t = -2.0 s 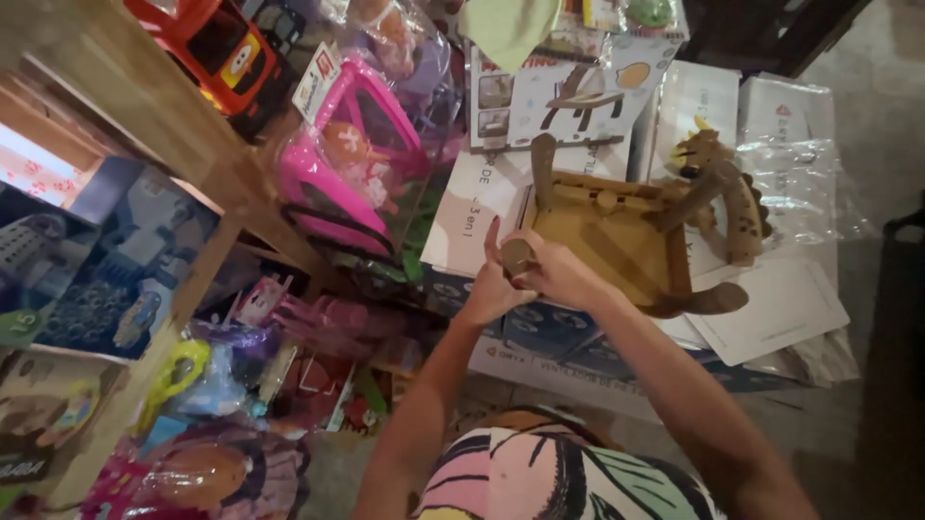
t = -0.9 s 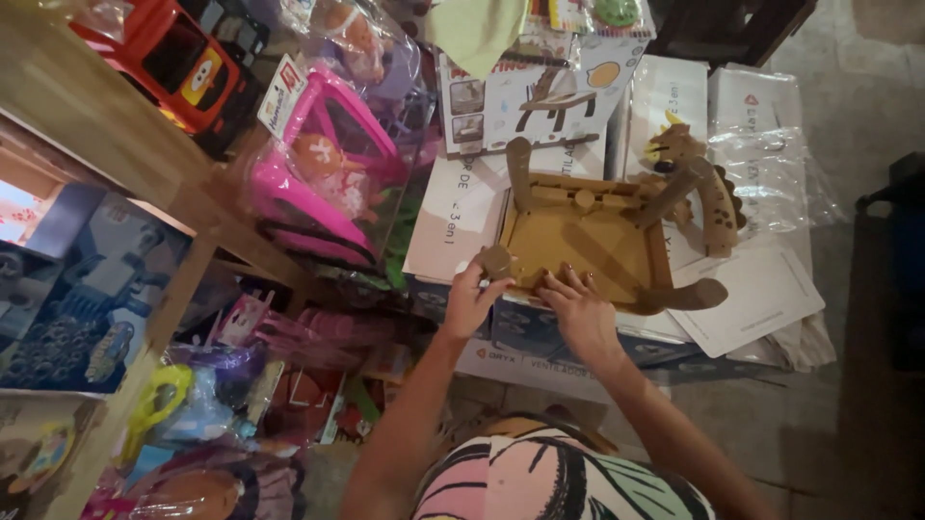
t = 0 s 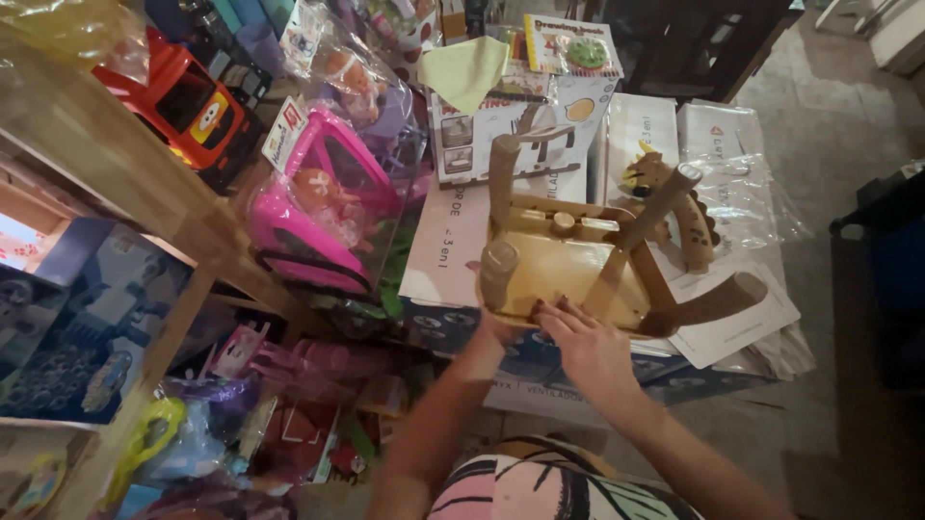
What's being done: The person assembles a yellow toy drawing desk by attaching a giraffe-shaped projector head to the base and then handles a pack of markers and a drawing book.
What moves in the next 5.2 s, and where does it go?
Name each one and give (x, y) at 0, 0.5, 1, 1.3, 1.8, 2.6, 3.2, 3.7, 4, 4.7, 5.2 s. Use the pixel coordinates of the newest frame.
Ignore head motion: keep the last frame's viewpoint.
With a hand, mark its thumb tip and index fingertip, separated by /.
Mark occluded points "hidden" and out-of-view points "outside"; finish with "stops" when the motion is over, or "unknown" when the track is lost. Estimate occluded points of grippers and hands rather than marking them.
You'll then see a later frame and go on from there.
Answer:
yellow-brown toy drawing desk: (572, 272) (578, 273) (650, 208) (684, 200) (623, 213) (557, 222) (552, 212) (553, 215) (563, 216) (568, 213) (572, 211)
left hand: (461, 254)/(527, 245) (496, 220)/(575, 210) (478, 215)/(541, 188) (455, 198)/(518, 168) (430, 142)/(500, 153) (441, 125)/(456, 146) (477, 180)/(464, 184) (497, 212)/(466, 199) (502, 211)/(474, 197) (502, 220)/(476, 196) (584, 282)/(576, 232)
right hand: (560, 327)/(538, 318) (573, 344)/(563, 330) (695, 283)/(691, 256) (752, 254)/(740, 230) (693, 255)/(674, 246) (595, 276)/(603, 267) (663, 291)/(664, 286) (622, 262)/(650, 219) (631, 267)/(660, 225) (672, 257)/(694, 214) (663, 231)/(702, 210)

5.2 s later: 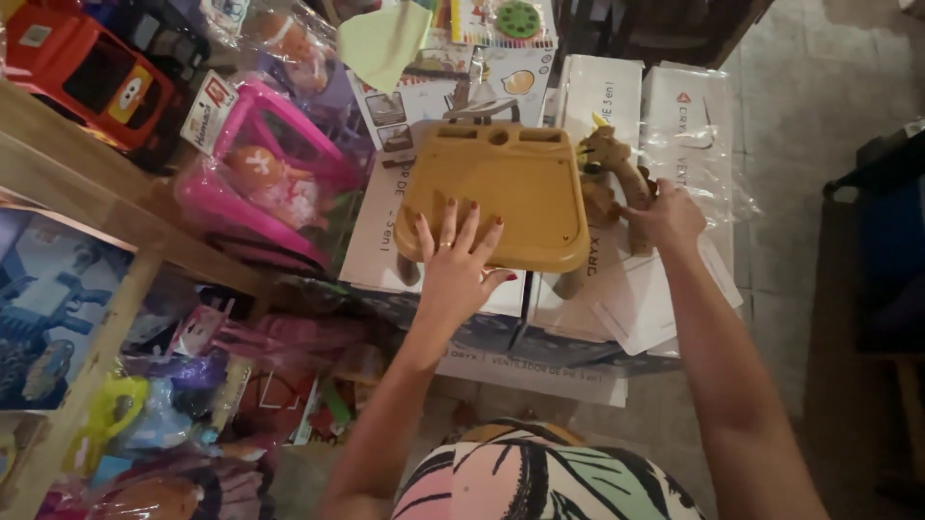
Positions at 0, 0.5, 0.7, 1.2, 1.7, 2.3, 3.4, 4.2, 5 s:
dinosaur-shaped projector head and neck: (623, 170) (659, 132) (708, 52) (555, 41) (529, 57) (518, 83) (509, 96) stops
brown spiky frill piece: (598, 202) (598, 202) (598, 202) (598, 202) (598, 202) (598, 202) (598, 202) (589, 197) (613, 134)
left hand: (512, 273)/(503, 221) (509, 269)/(503, 223) (513, 272)/(503, 226) (508, 270)/(505, 226) (506, 270)/(506, 225) (506, 272)/(505, 224) (499, 268)/(480, 214) (507, 275)/(487, 211) (500, 271)/(501, 221)
right hand: (610, 212)/(654, 188) (648, 194)/(669, 177) (661, 133)/(672, 112) (524, 96)/(535, 54) (512, 109)/(519, 60) (504, 124)/(499, 85) (510, 268)/(534, 207) (584, 219)/(594, 172) (621, 126)/(603, 116)

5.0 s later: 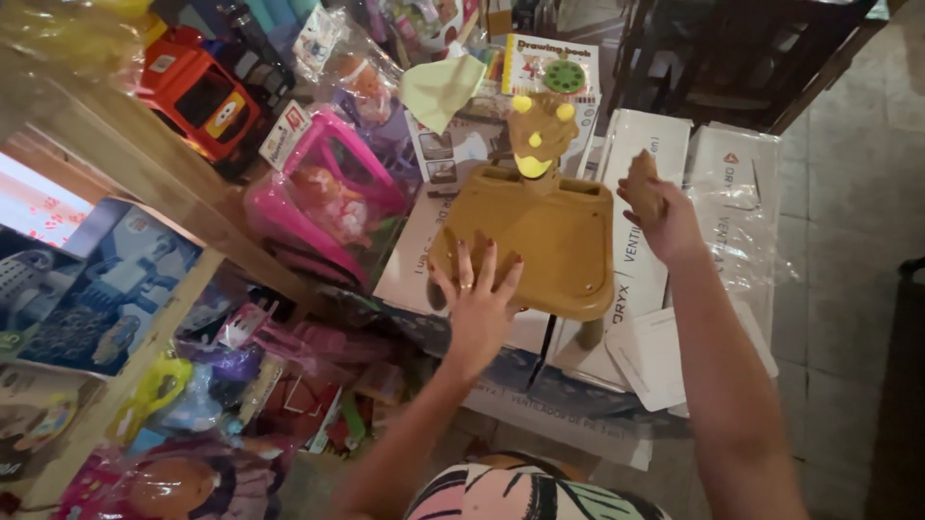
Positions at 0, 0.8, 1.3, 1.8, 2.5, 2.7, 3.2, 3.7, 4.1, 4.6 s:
yellow-brown toy drawing desk: (526, 241) (537, 255) (561, 270) (543, 252) (535, 251) stops
dinosaur-shaped projector head and neck: (539, 144) (572, 134) (637, 161) (616, 166) (577, 171) (571, 172) (560, 169) (572, 163) stops
brown spiky frill piece: (643, 188) (662, 226) (683, 298) (628, 323) (661, 187) (630, 156) (609, 134) (584, 145) stops
left hand: (518, 307)/(522, 258) (504, 295)/(516, 272) (497, 271)/(518, 265) (483, 230)/(496, 214) (466, 234)/(490, 217) (457, 234)/(492, 218) (553, 196)/(499, 138) (568, 186)/(552, 152) stops
right hand: (650, 181)/(636, 169) (671, 230)/(655, 200) (669, 314)/(688, 281) (607, 337)/(640, 301) (664, 190)/(700, 148) (629, 141)/(662, 97) (595, 119)/(607, 88) (595, 103)/(594, 55) (588, 103)/(579, 85) (598, 108)/(582, 66)

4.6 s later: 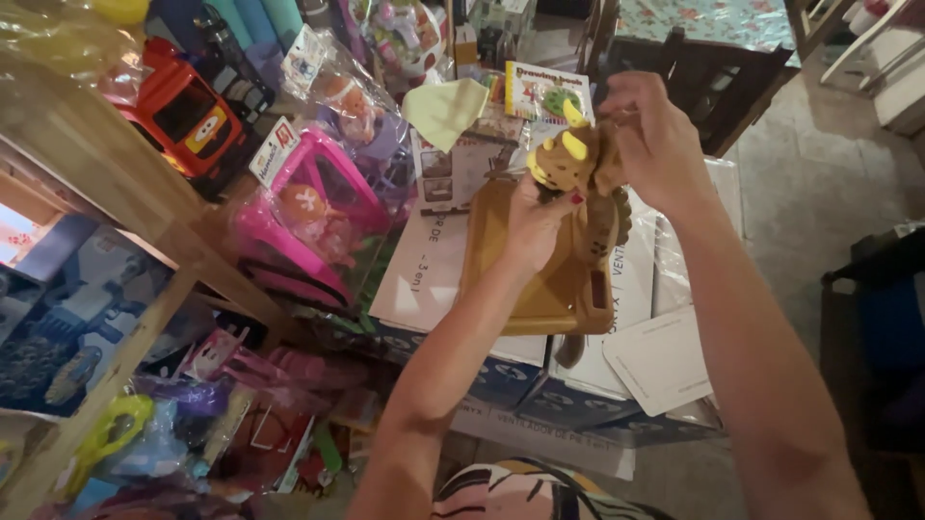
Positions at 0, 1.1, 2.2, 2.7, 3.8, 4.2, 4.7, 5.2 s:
brown spiky frill piece: (610, 153) (645, 140) (613, 166) (606, 159) (631, 145) (653, 116) (640, 144) (622, 165)
right hand: (633, 123)/(615, 85) (653, 158)/(632, 123) (622, 107)/(623, 128) (610, 96)/(609, 78) (615, 178)/(608, 128) (645, 133)/(641, 111) (636, 120)/(659, 148) (633, 109)/(640, 141)

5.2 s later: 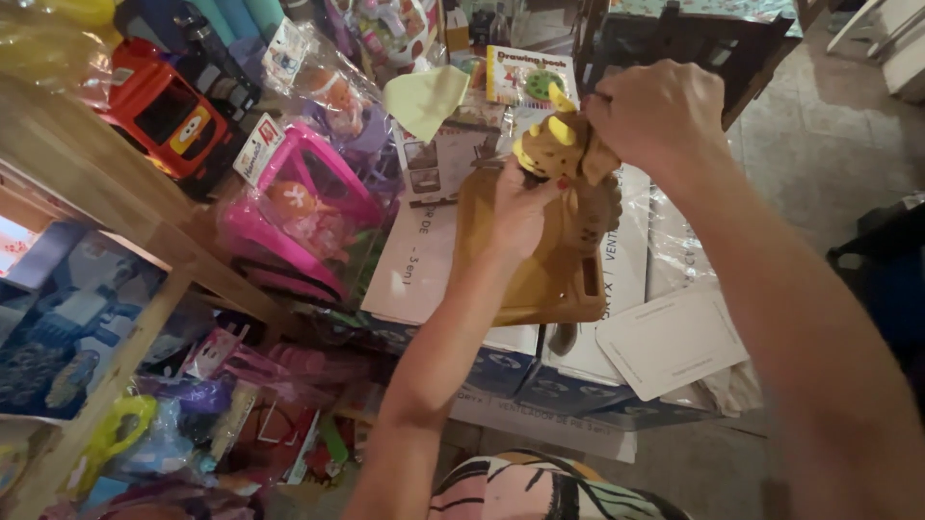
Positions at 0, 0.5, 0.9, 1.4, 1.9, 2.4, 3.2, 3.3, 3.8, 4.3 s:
yellow-brown toy drawing desk: (529, 246) (529, 246) (529, 246) (529, 246) (524, 252) (533, 252) (570, 251) (564, 248) (559, 253) (558, 253)
dinosaur-shaped projector head and neck: (569, 160) (574, 163) (573, 165) (565, 162) (567, 163) (574, 164) (614, 162) (618, 150) (590, 154) (583, 152)
brown spiky frill piece: (600, 152) (598, 157) (596, 159) (593, 132) (600, 131) (605, 129) (655, 115) (653, 99) (607, 100) (598, 99)
left hand: (568, 178)/(546, 142) (581, 178)/(555, 143) (580, 180)/(555, 143) (560, 191)/(533, 145) (499, 197)/(496, 171) (491, 195)/(475, 172) (510, 266)/(459, 238) (507, 272)/(455, 245) (495, 295)/(457, 267) (490, 292)/(455, 270)
right hand: (608, 93)/(617, 126) (609, 142)/(630, 137) (620, 106)/(618, 119) (599, 138)/(643, 77) (568, 312)/(624, 263) (574, 322)/(625, 294) (655, 266)/(679, 218) (650, 256)/(667, 206) (629, 233)/(622, 186) (630, 229)/(630, 189)

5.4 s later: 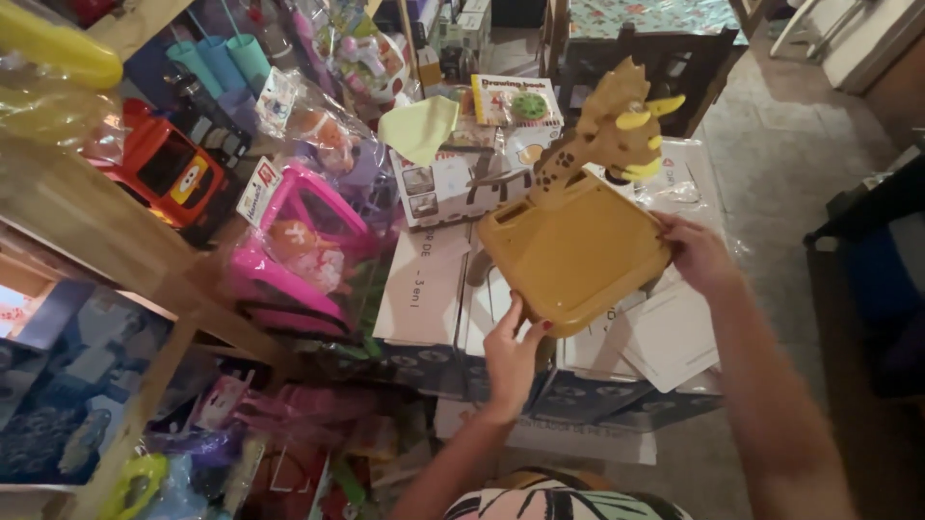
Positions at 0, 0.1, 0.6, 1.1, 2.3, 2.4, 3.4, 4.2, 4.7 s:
dinosaur-shaped projector head and neck: (604, 144) (604, 141) (597, 142) (594, 149) (578, 160) stops
brown spiky frill piece: (614, 98) (610, 93) (595, 102) (591, 109) stops
white drawing board sheet: (672, 335) (672, 335) (672, 335) (672, 335) (672, 335) (672, 335) (720, 327) (667, 260) (640, 274)
left hand: (551, 320)/(517, 290) (555, 324)/(520, 288) (556, 328)/(526, 291) (554, 332)/(526, 297) (474, 281)/(471, 253) (465, 283)/(461, 255) (498, 302)/(495, 276) (523, 304)/(511, 280) (548, 324)/(531, 271)
right hand: (667, 237)/(654, 217) (671, 228)/(654, 204) (659, 223)/(641, 202) (655, 222)/(638, 202) (646, 292)/(653, 268) (685, 301)/(696, 278) (781, 328)/(787, 322) (653, 297)/(653, 283) (573, 330)/(564, 321)

